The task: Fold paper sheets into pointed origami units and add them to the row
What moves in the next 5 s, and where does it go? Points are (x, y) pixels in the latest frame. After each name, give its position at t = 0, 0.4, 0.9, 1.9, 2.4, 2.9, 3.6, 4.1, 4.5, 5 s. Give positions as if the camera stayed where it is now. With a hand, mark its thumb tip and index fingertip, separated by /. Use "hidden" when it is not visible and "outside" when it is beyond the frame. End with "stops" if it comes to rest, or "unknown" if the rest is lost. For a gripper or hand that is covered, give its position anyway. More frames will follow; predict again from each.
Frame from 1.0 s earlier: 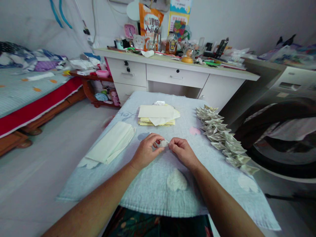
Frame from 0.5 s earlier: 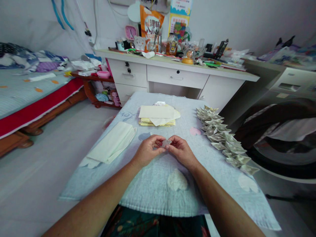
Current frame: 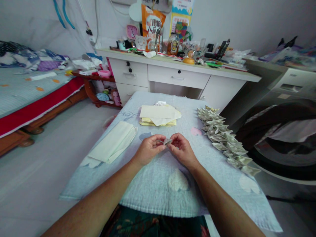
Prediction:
small folded paper origami unit: (167, 142) (164, 144) (165, 143) (165, 148) (165, 144) (164, 148) stops
left hand: (166, 147)/(166, 139) (164, 145)/(164, 139) (166, 147)/(163, 135) (168, 151)/(165, 151) (164, 144)/(163, 143) (162, 149)/(164, 146) (162, 151)/(162, 153) (162, 151)/(162, 154) stops
right hand: (168, 145)/(171, 143) (170, 147)/(165, 143) (170, 146)/(167, 142) (167, 145)/(168, 149) (168, 150)/(167, 140) (167, 151)/(164, 149) (167, 153)/(165, 148) (165, 151)/(163, 153) stops

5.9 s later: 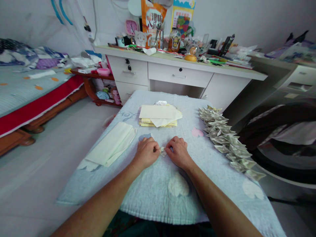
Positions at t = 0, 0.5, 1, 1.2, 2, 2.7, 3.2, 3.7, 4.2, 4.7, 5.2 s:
small folded paper origami unit: (162, 151) (163, 151) (163, 151) (164, 151) (166, 149) (165, 150) (166, 149) (163, 148) (163, 149) (165, 148) (167, 144)
left hand: (158, 150)/(158, 153) (158, 150)/(157, 148) (159, 151)/(161, 149) (160, 152)/(161, 149) (164, 149)/(164, 151) (164, 149)/(163, 152) (163, 148)/(162, 151) (163, 147)/(162, 147) (164, 147)/(162, 148) (164, 146)/(162, 148) (164, 147)/(163, 143)

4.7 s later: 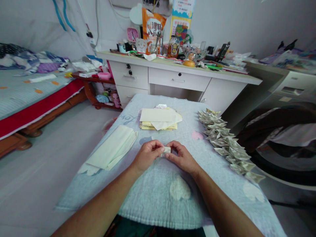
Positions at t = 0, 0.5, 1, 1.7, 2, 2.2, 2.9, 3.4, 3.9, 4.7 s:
small folded paper origami unit: (166, 151) (167, 147) (166, 155) (166, 158) (165, 158) (165, 156) (165, 155) stops
left hand: (165, 149)/(163, 151) (165, 150)/(164, 146) (161, 155)/(163, 156) (163, 158)/(163, 161) (163, 158)/(164, 161) (163, 158)/(163, 160) (164, 155)/(163, 159) (163, 154)/(161, 151) (163, 156)/(163, 153) (166, 156)/(167, 153)
right hand: (165, 154)/(166, 151) (167, 151)/(169, 151) (171, 156)/(167, 154) (168, 158)/(166, 158) (167, 158)/(166, 159) (167, 157)/(166, 158) (168, 155)/(168, 157) (168, 154)/(169, 156) stops

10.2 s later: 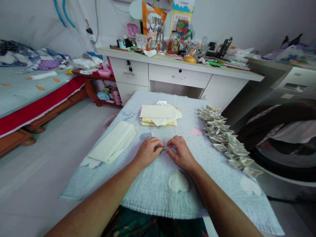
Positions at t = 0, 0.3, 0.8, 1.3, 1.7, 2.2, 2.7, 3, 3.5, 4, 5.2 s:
small folded paper origami unit: (164, 149) (164, 149) (164, 142) (167, 144) (163, 146) (165, 149) (166, 149) (167, 147) (167, 145) stops
left hand: (161, 148)/(163, 150) (161, 148)/(163, 150) (158, 137)/(156, 139) (161, 139)/(159, 141) (164, 148)/(165, 146) (165, 150)/(165, 149) (165, 148)/(162, 151) (167, 148)/(165, 149) (166, 145)/(165, 144) (165, 146)/(166, 144) (165, 147)/(165, 145)
right hand: (167, 150)/(167, 147) (168, 150)/(167, 150) (175, 146)/(174, 146) (167, 147)/(166, 145) (167, 147)/(167, 149) (168, 150)/(169, 152) (168, 148)/(170, 151) (169, 148)/(171, 150) (168, 149)/(170, 149) (169, 147)/(168, 147) (167, 149)/(167, 148)

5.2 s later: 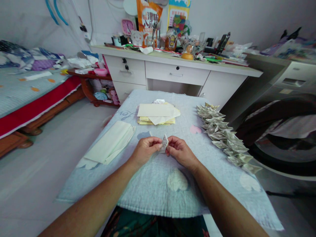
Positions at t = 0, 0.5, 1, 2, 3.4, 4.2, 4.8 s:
small folded paper origami unit: (164, 144) (166, 144) (165, 145) (163, 145) (163, 146) (166, 135) hidden
left hand: (163, 146)/(163, 143) (162, 144)/(164, 143) (163, 146)/(161, 141) (163, 145)/(164, 140) (162, 141)/(163, 139) (155, 135)/(158, 134) (158, 139)/(159, 136)
right hand: (165, 148)/(165, 147) (167, 146)/(167, 146) (166, 145)/(168, 145) (165, 153)/(164, 148) (166, 146)/(167, 145) (176, 140)/(174, 140) (236, 125)/(233, 123)

